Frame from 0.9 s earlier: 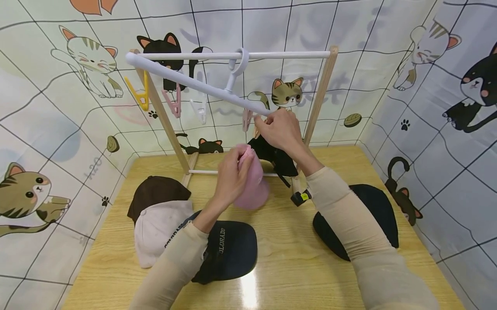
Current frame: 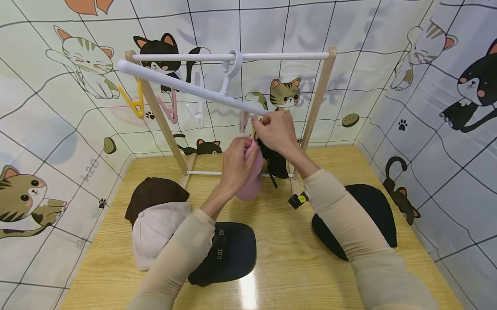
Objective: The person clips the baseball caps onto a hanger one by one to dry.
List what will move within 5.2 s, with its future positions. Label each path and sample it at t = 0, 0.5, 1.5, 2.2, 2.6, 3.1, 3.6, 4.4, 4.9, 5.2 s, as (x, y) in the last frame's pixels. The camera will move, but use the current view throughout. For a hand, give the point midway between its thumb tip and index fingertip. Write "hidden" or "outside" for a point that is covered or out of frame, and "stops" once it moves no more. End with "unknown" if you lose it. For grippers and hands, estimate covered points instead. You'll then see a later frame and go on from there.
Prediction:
pink baseball cap: (251, 172) (250, 173) (248, 172) (243, 169) (243, 168) (245, 160) (245, 151) (245, 145) stops
left hand: (259, 147) (258, 145) (255, 140) (253, 139) (252, 138) (251, 136) (253, 137) (256, 147) (255, 147) (243, 138)
right hand: (264, 126) (260, 126) (255, 126) (256, 128) (255, 129) (256, 133) (269, 143) (288, 159) (314, 167) (329, 171)

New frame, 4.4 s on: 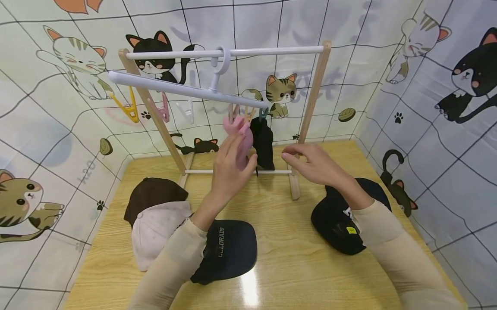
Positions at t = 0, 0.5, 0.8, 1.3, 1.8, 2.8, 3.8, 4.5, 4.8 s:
pink baseball cap: (241, 142) (247, 143) (244, 144) (240, 153) stops
black cap with white R: (349, 215) (349, 215) (349, 215) (349, 215) (349, 215) (349, 215) (353, 214) (336, 207) (326, 200)
left hand: (253, 145) (252, 145) (240, 135) (235, 114) (242, 111) (236, 115) (232, 112) (235, 109) (237, 114)
right hand: (285, 155) (311, 163) (326, 167) (352, 169) (375, 171) (378, 176) (370, 179) (350, 177) (337, 173)

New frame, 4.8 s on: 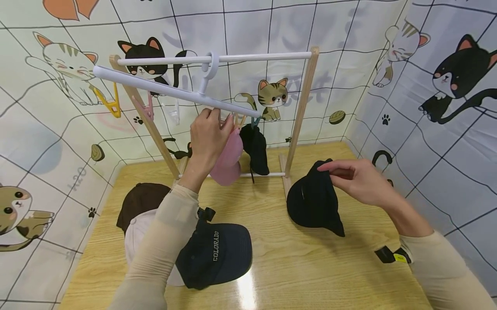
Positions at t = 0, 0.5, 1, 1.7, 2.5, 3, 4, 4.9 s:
black cap with white R: (315, 199) (291, 204) (268, 188) (249, 191) (232, 183) (209, 174) (221, 169) (226, 169)
white hanger with colored clips: (199, 98) (199, 99) (201, 100) (208, 100) (211, 100) (214, 100) (219, 100) (224, 100)
left hand: (230, 117) (232, 120) (235, 119) (238, 119) (240, 122) (243, 123) (251, 120) (251, 116)
right hand: (328, 174) (300, 169) (275, 168) (258, 168) (245, 166) (224, 157) (239, 148) (236, 146)

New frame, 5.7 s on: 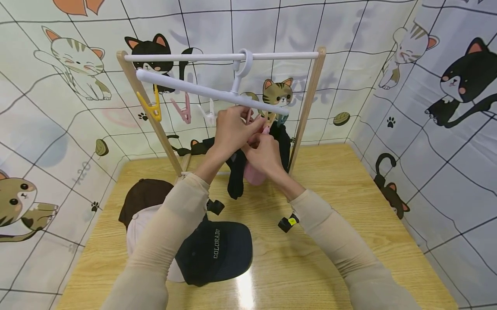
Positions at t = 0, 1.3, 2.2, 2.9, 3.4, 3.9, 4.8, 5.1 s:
black cap with white R: (234, 166) (237, 167) (235, 164) (240, 164) (241, 165) (240, 167) (244, 158) (248, 156)
right hand: (246, 145) (247, 147) (251, 141) (253, 138) (253, 138) (252, 137) (255, 135) (257, 134)

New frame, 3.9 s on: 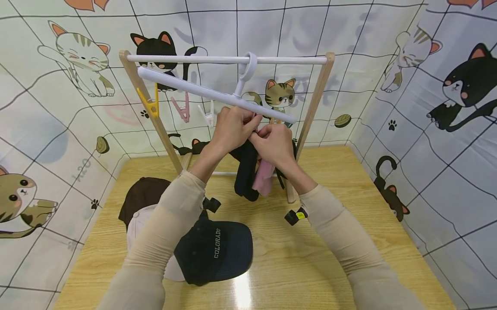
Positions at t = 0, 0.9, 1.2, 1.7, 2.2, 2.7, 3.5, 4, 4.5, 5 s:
black cap with white R: (245, 165) (254, 151) (257, 147) (257, 145) (256, 140) stops
left hand: (255, 124) (259, 123) (261, 121) (264, 116) (254, 116) (241, 130) (203, 160) (186, 184) (183, 206) (186, 226)
right hand: (256, 136) (259, 135) (260, 133) (259, 134) (261, 135) (266, 137) (265, 140) (251, 135) (235, 130) (228, 122)

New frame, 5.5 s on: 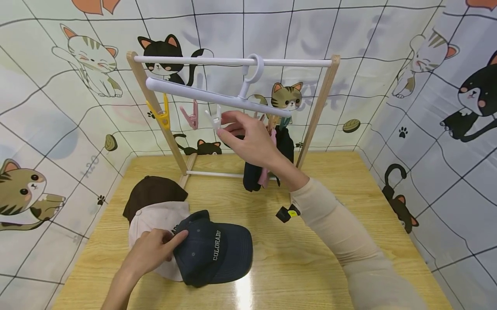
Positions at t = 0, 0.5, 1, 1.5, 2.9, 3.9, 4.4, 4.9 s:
navy Colorado cap: (212, 249) (219, 246) (223, 246) (225, 245) (226, 244) (220, 233) (210, 225) (213, 214)
left hand: (185, 242) (196, 226) (201, 225) (203, 227) (206, 225) (209, 213) (206, 204) (207, 192)
right hand: (222, 124) (216, 121) (211, 121) (210, 121) (213, 116) (217, 116) (219, 119) (219, 120)

